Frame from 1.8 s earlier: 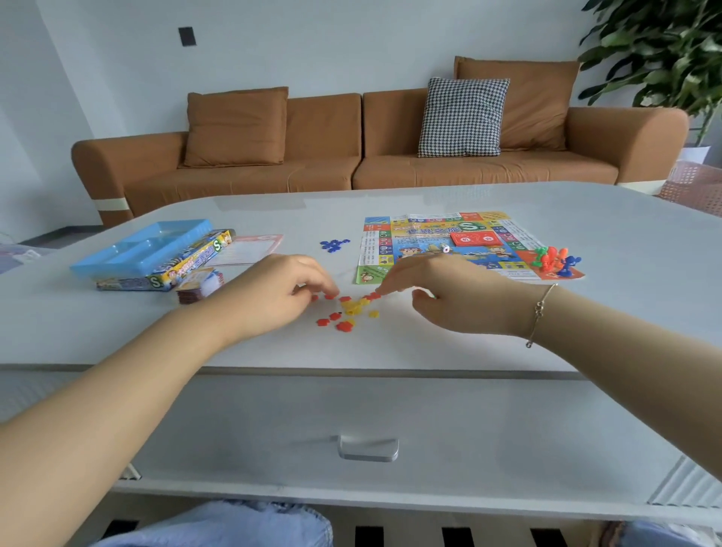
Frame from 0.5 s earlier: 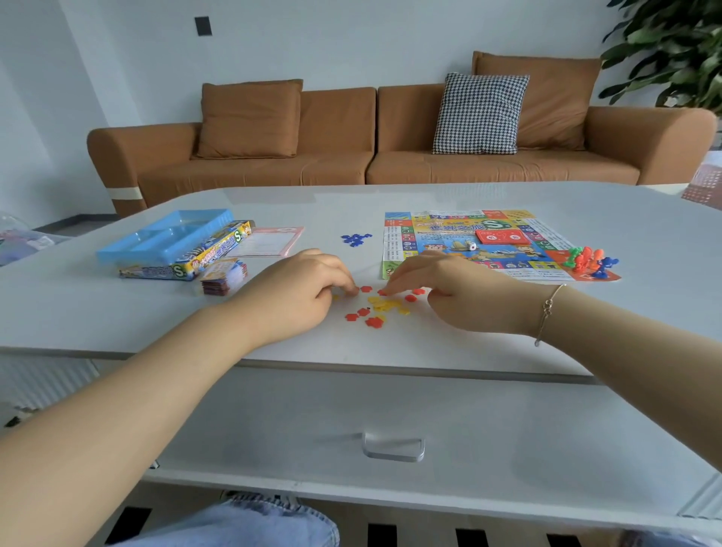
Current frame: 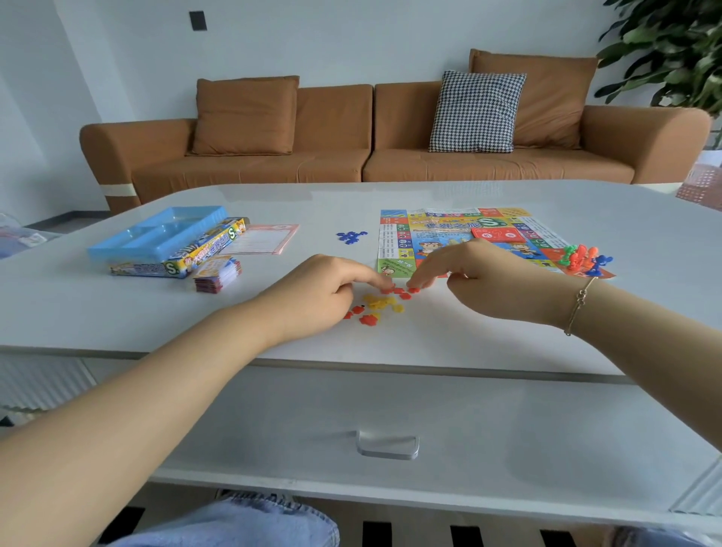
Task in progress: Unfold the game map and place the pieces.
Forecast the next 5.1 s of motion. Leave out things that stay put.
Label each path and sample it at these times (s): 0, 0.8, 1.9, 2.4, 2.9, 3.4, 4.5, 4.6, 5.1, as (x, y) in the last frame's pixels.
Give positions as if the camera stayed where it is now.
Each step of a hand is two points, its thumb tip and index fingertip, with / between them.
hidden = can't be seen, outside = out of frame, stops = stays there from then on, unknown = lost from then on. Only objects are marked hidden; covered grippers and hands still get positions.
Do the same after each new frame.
red plastic tokens: (390, 299) (399, 304) (391, 313) (422, 328) (563, 341) (670, 327) (664, 246) (663, 246) (678, 245)
left hand: (337, 286)/(390, 284) (307, 295)/(360, 302) (304, 324)/(362, 324) (341, 345)/(416, 334) (533, 353)/(564, 329) (636, 331)/(670, 316) (634, 227)/(644, 246) (624, 224)/(639, 244) (632, 218)/(654, 235)
right hand: (461, 275)/(409, 284) (461, 278)/(408, 287) (463, 298)/(405, 307) (504, 319)/(426, 316) (696, 353)/(572, 332) outside/(672, 316) outside/(678, 237) outside/(692, 229) outside/(684, 261)

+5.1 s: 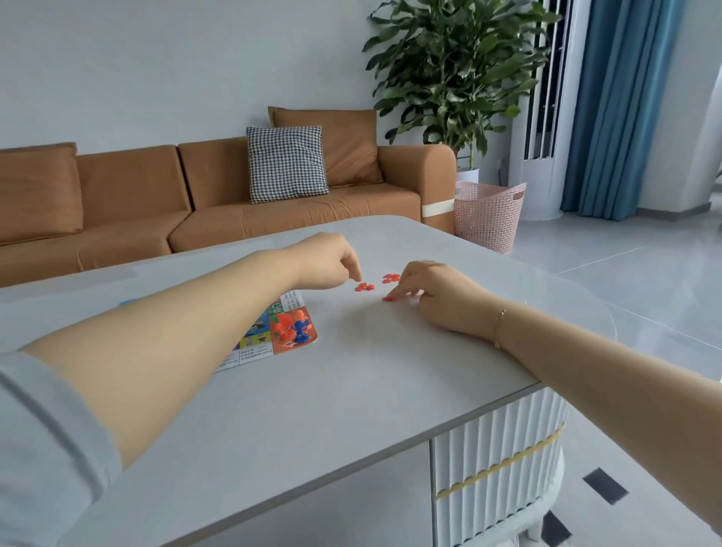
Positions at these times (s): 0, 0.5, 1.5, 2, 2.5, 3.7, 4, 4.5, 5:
left hand: (336, 269)/(362, 278) (348, 284)/(370, 294) (228, 280)/(266, 289) outside outside unknown
right hand: (426, 293)/(388, 296) (412, 277)/(390, 274) (392, 280)/(361, 275) (83, 432)/(34, 448) (45, 436)/outside outside outside outside outside

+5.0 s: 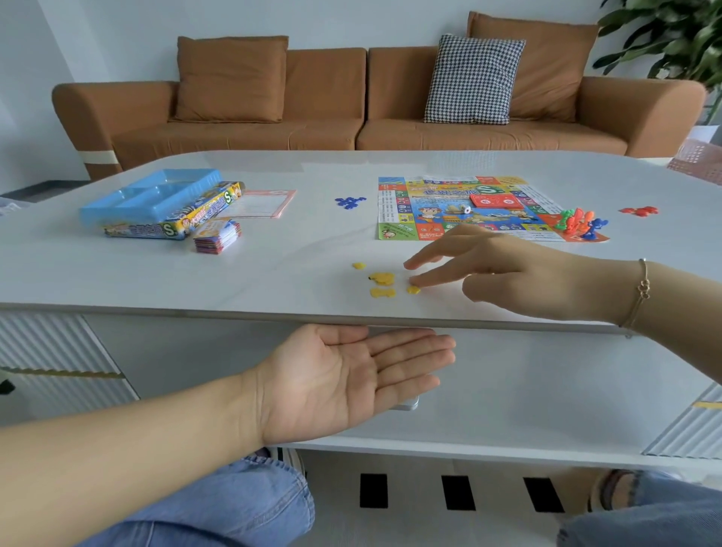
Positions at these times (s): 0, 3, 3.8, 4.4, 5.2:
yellow plastic tokens: (386, 284) (376, 358) hidden hidden hidden
left hand: (376, 341)/(426, 353) (377, 344)/(432, 346) (438, 203)/(435, 185) (449, 108)/(448, 132) (459, 158)/(449, 161)
right hand: (464, 286)/(408, 291) (426, 240)/(387, 271) (607, 177)/(557, 173) (513, 136)/(487, 141) (520, 156)/(500, 160)

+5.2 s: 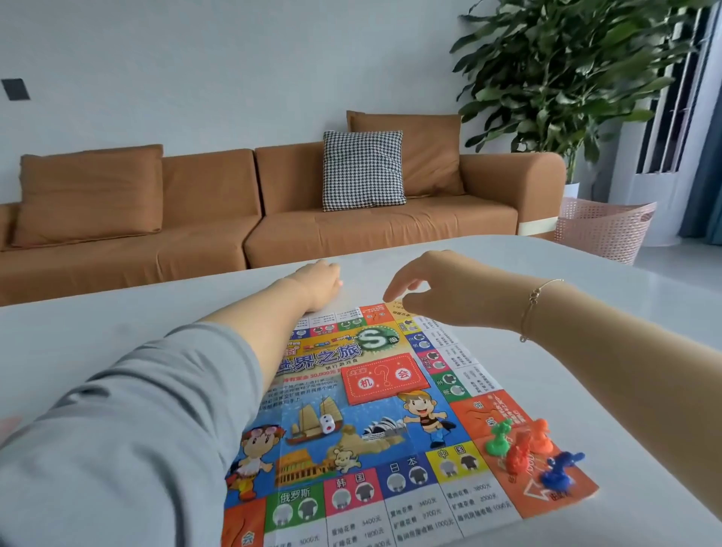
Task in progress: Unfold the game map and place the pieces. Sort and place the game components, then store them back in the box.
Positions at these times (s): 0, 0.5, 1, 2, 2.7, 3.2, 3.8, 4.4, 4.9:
left hand: (339, 276)/(329, 279) (310, 283)/(318, 281) (318, 292)/(320, 289) (157, 520)/outside outside outside outside unknown

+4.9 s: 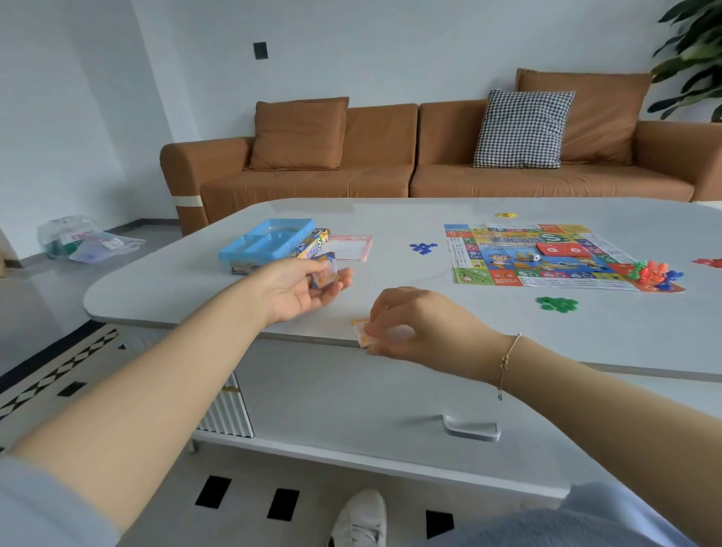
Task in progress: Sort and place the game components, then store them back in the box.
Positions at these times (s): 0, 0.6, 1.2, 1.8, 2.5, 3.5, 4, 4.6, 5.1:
stack of play money: (323, 271) (379, 282) (378, 285) (402, 261) (408, 267) (414, 284) (415, 285) (419, 286) (428, 280)
orange play banknote: (370, 333) (391, 285) (394, 290) hidden hidden hidden hidden hidden (434, 279)
left hand: (333, 270)/(337, 266) (388, 278)/(399, 282) (385, 275)/(395, 277) (396, 257)/(398, 251) (411, 269)/(404, 258) (417, 281)/(426, 277) (407, 284)/(406, 281) (399, 291)/(412, 256) (439, 283)/(437, 292)
right hand: (366, 345)/(369, 336) (402, 288)/(397, 289) (426, 297)/(389, 286) (465, 274)/(440, 271) (445, 289)/(433, 293) (426, 287)/(428, 284) (429, 288)/(432, 287) (431, 287)/(447, 306) (449, 272)/(441, 280)

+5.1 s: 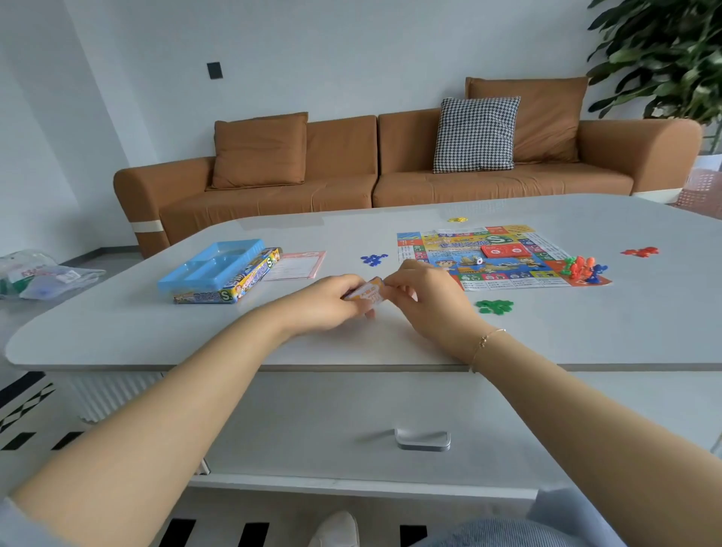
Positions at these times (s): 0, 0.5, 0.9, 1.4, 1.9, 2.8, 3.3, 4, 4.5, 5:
stack of play money: (367, 293) (420, 276) (415, 277) (409, 274) (413, 260) (429, 272) (418, 267) (355, 235) (338, 229) (348, 232)
orange play banknote: (372, 292) (428, 276) (431, 290) (437, 289) (528, 284) hidden hidden hidden hidden (540, 299)
blue play banknote: hidden hidden hidden (413, 275) (417, 260) (441, 273) (448, 280) (416, 249) hidden hidden
left hand: (377, 296)/(377, 304) (435, 287)/(442, 297) (428, 285)/(440, 292) (429, 288)/(431, 287) (428, 270)/(431, 269) (452, 285)/(453, 285) (436, 270)/(448, 272) (366, 242)/(370, 244) (348, 233)/(350, 235) (360, 237)/(364, 239)
right hand: (385, 284)/(381, 292) (427, 263)/(435, 277) (435, 276)/(433, 271) (440, 276)/(443, 275) (534, 272)/(539, 272) (449, 265)/(454, 269) (457, 264)/(460, 268) (427, 237)/(428, 241) (371, 231)/(374, 231) (369, 203)/(369, 214)

